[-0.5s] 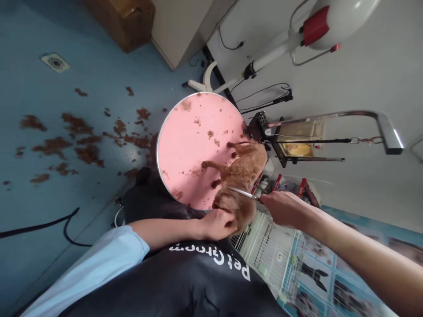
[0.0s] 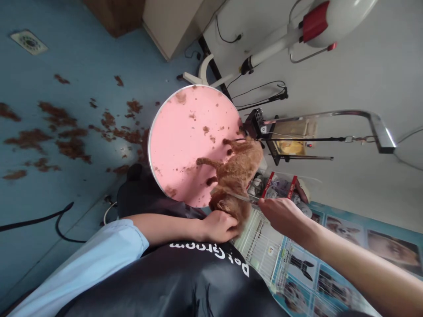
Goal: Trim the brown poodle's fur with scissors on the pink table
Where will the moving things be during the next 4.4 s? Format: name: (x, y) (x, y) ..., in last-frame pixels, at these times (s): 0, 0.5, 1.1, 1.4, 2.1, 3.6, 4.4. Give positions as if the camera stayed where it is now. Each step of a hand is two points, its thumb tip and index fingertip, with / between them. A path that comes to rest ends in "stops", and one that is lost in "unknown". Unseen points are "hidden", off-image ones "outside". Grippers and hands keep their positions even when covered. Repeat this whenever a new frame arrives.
left hand: (238, 231)/(230, 232) (239, 231)/(231, 233) (241, 232)/(233, 233) (247, 234)/(239, 233) (249, 235)/(240, 233) (240, 234)/(232, 235) (240, 231)/(231, 234)
right hand: (272, 212)/(266, 212) (271, 211)/(266, 208) (272, 207)/(266, 203) (273, 210)/(266, 207) (267, 206)/(263, 207) (275, 217)/(267, 216) (264, 210)/(260, 206)

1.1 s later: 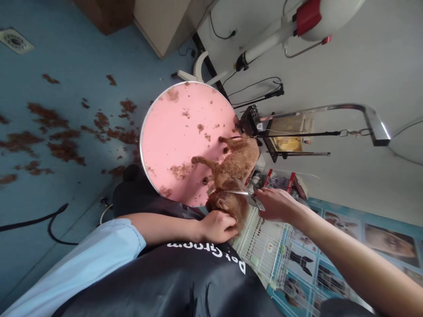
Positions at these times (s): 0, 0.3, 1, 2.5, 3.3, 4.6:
left hand: (237, 231)/(229, 232) (243, 233)/(236, 232) (245, 234)/(237, 232) (236, 233)/(227, 235) (236, 230)/(226, 234) (247, 232)/(241, 232)
right hand: (268, 205)/(262, 201) (269, 207)/(262, 205) (263, 204)/(259, 205) (271, 215)/(263, 214) (261, 208)/(256, 204) (269, 202)/(264, 205)

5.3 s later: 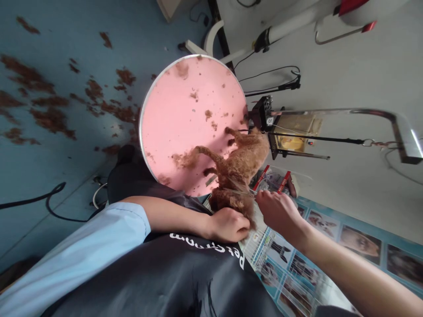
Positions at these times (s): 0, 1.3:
silver grooming scissors: (249, 193) (251, 183)
right hand: (271, 203)/(265, 203) (273, 191)/(266, 191)

